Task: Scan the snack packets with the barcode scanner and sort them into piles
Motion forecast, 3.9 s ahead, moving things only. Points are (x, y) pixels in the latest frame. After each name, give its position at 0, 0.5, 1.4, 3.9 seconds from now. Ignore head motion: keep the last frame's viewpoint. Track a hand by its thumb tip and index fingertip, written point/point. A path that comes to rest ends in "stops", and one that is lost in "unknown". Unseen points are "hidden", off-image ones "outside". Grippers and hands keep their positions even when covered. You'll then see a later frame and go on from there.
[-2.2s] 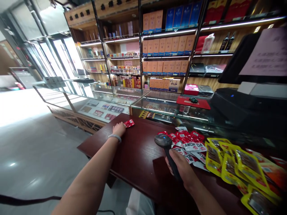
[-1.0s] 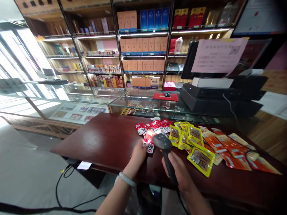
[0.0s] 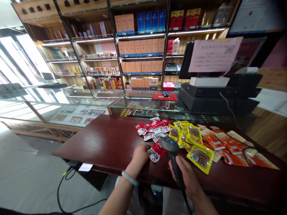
black handheld barcode scanner: (173, 153) (158, 150) (127, 128) (132, 129)
red and white snack packet: (157, 152) (143, 142) (103, 129) (103, 129)
left hand: (152, 152)/(150, 148) (140, 145)/(139, 148) (121, 129)/(118, 128) (124, 125)/(122, 124)
right hand: (177, 155)/(173, 164) (162, 153)/(160, 163) (128, 125)/(129, 132) (134, 127)/(132, 133)

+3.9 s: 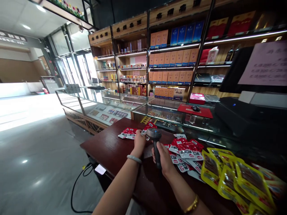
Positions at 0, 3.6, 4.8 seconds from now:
black handheld barcode scanner: (155, 142) (161, 138) (164, 138)
red and white snack packet: hidden (155, 136) (132, 140)
left hand: (145, 134)/(143, 132) (157, 132)/(154, 134) (150, 132)/(149, 127)
right hand: (158, 141)/(155, 147) (164, 138)/(160, 145) (166, 136)/(163, 143)

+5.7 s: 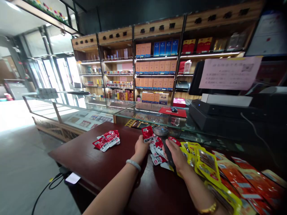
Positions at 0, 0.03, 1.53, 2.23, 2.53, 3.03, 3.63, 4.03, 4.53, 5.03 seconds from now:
red and white snack packet: (148, 134) (147, 133) (123, 145) stops
red and white snack packet: hidden hidden (158, 149) (151, 131) (128, 127) (122, 133) (122, 133) (122, 133) hidden hidden
red and white snack packet: hidden hidden hidden hidden hidden (155, 146) (149, 134) (145, 130) (123, 133) (123, 133)
red and white snack packet: hidden hidden hidden hidden hidden hidden (149, 152) (149, 152) (153, 150) (147, 140)
left hand: (150, 141)/(147, 138) (150, 141)/(147, 138) (160, 149)/(157, 150) (147, 133)/(145, 137) (129, 129)/(132, 132) (156, 148)/(151, 144) (143, 135)/(143, 138) (139, 132)/(139, 135) (155, 154)/(150, 147) (150, 142)/(145, 139)

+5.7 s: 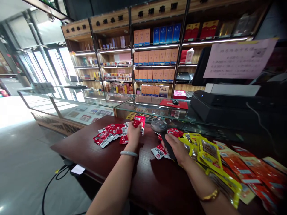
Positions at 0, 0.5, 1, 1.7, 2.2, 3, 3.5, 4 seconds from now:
black handheld barcode scanner: (163, 134) (163, 134) (166, 132) (170, 130) (153, 139) (134, 146) (172, 154) (172, 155)
red and white snack packet: (139, 123) (145, 125) (130, 124) hidden hidden hidden hidden hidden
red and white snack packet: (159, 151) (159, 151) (159, 151) (163, 148) (133, 137) (94, 137) (109, 142) (109, 142)
left hand: (140, 123)/(134, 123) (147, 127)/(142, 125) (130, 125)/(125, 123) (161, 154)/(152, 145) (137, 143)/(130, 139) (114, 139)/(106, 130) (160, 136)/(156, 135) unknown
right hand: (164, 134)/(165, 141) (165, 135)/(164, 140) (168, 133)/(168, 139) (173, 130)/(171, 138) (156, 139)/(157, 148) (135, 147)/(137, 155) (175, 154)/(173, 162) (175, 155)/(174, 166)

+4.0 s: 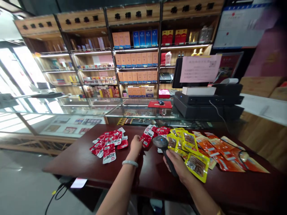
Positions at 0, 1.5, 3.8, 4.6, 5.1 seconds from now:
black handheld barcode scanner: (164, 149) (172, 146) (148, 136) (151, 141) (127, 145)
red and white snack packet: hidden (158, 130) (111, 135) hidden hidden
red and white snack packet: hidden hidden hidden (136, 133) (107, 140)
right hand: (166, 149)/(166, 157) (174, 147)/(174, 155) (149, 135)/(149, 142) (152, 141)/(153, 148) (129, 143)/(130, 151)

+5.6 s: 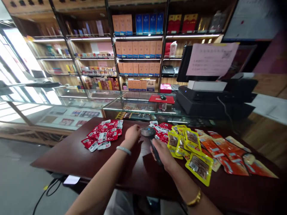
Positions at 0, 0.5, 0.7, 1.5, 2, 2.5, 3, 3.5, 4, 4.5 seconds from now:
black handheld barcode scanner: (151, 139) (180, 137) (182, 137) (149, 136) (115, 143) (141, 139) (172, 138) (152, 141) (116, 142) (133, 143)
red and white snack packet: hidden (165, 126) (164, 126) (138, 130) (99, 137) hidden hidden hidden hidden hidden
red and white snack packet: hidden hidden hidden hidden hidden (150, 128) (155, 125) (136, 132) (86, 132) (106, 128)
left hand: (141, 129)/(140, 128) (166, 127)/(162, 125) (165, 131)/(161, 127) (138, 137)/(134, 134) (102, 136)/(95, 135) (131, 132)/(128, 127) (153, 129)/(149, 128) (133, 133)/(129, 132) (99, 131)/(94, 131) (121, 132)/(118, 128)
right hand: (153, 138)/(153, 146) (183, 136)/(181, 144) (184, 137)/(182, 144) (151, 135)/(151, 143) (115, 142)/(118, 148) (142, 138)/(143, 145) (174, 137)/(173, 145) (154, 140)/(154, 148) (116, 140)/(119, 147) (134, 143)/(136, 150)

